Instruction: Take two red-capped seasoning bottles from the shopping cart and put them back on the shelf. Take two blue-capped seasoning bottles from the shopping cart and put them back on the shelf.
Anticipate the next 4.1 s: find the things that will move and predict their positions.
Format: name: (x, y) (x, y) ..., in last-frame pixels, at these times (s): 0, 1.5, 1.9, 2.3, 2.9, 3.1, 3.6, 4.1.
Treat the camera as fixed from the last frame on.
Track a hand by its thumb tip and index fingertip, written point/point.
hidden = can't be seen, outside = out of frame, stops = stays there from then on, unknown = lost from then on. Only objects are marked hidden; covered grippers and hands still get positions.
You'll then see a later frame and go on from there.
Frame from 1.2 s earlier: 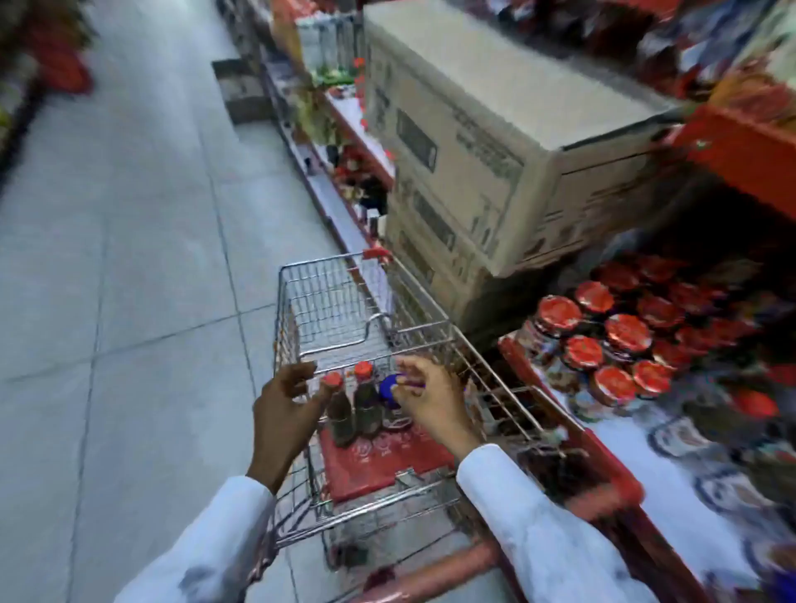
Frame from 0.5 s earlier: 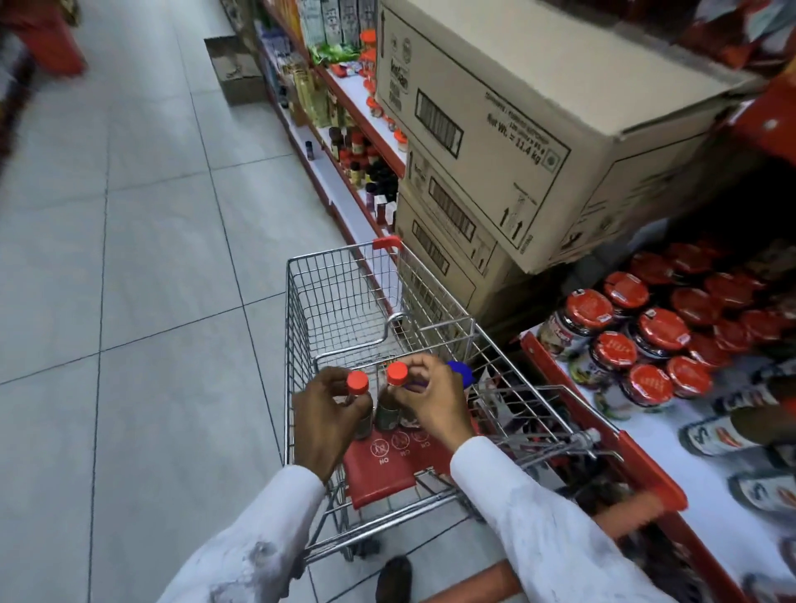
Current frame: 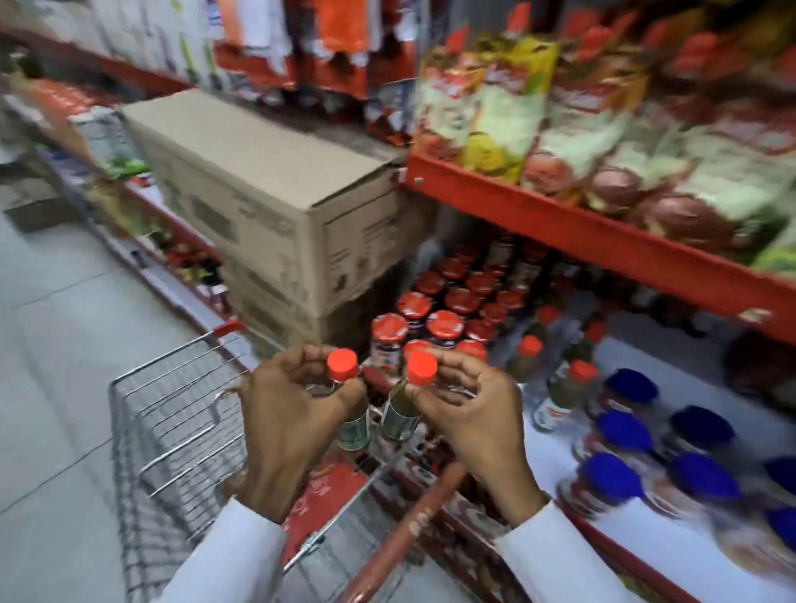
red-capped sauce bottle: (350, 404) (505, 397) stops
red-capped sauce bottle: (407, 398) (547, 420) stops
blue-capped dark seasoning jar: (262, 468) (262, 468) (262, 468) (270, 463) (269, 442) (315, 427) (631, 504) (736, 553)
blue-capped light seasoning jar: (312, 434) (312, 434) (312, 434) (314, 441) (345, 413) (398, 404) outside outside
left hand: (358, 386)/(346, 365) (338, 428)/(344, 411) (279, 478)/(262, 484) (289, 481)/(267, 466) (293, 459)/(273, 430) (332, 458)/(314, 409) (643, 560)/(623, 486) (742, 581)/(723, 539)
right hand: (409, 392)/(418, 359) (419, 418)/(424, 389) (326, 452)/(319, 428) (317, 462)/(322, 424) (341, 435)/(345, 399) (391, 431)/(399, 388) (787, 600)/outside outside

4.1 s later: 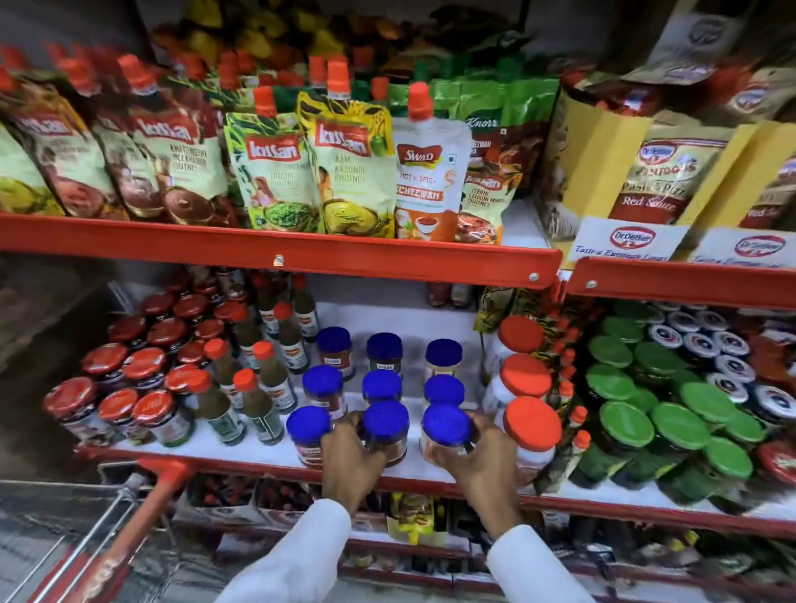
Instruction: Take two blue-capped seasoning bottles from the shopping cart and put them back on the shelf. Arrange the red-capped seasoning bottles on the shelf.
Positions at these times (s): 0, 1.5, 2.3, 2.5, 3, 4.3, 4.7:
blue-capped dark seasoning jar: (386, 431) (368, 433) stops
left hand: (393, 449)/(379, 426) (198, 387)/(196, 369) (189, 393)/(195, 374) (190, 397)/(200, 371) (194, 396)/(203, 369) (176, 394)/(198, 369) (312, 424)/(327, 420)
right hand: (430, 446)/(445, 422) (233, 390)/(234, 391) (240, 402)/(234, 386) (248, 402)/(243, 378) (251, 405)/(238, 378) (281, 423)/(273, 386) (395, 444)/(395, 413)

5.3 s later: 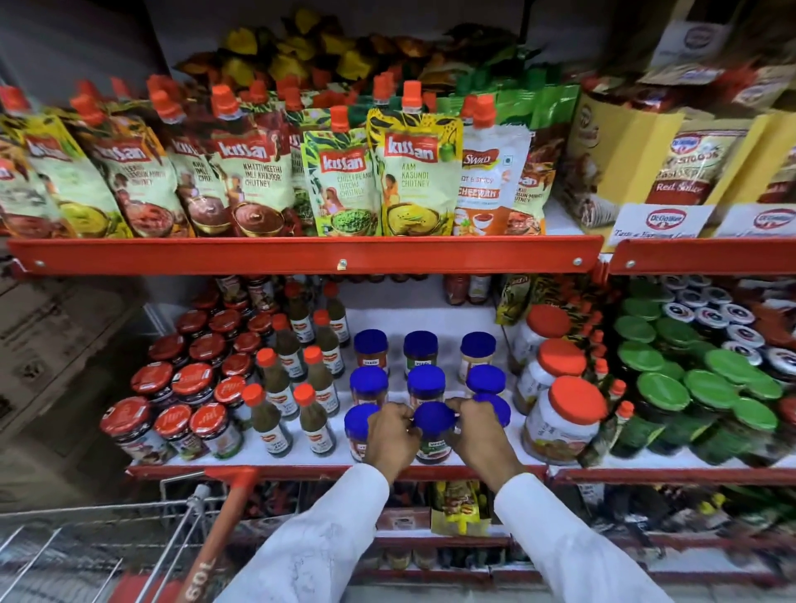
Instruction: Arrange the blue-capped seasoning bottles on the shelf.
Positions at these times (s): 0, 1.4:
blue-capped light seasoning jar: (493, 413) (495, 432)
left hand: (411, 434)/(419, 434) (489, 435)/(493, 424)
right hand: (451, 436)/(439, 415) (525, 435)/(509, 410)

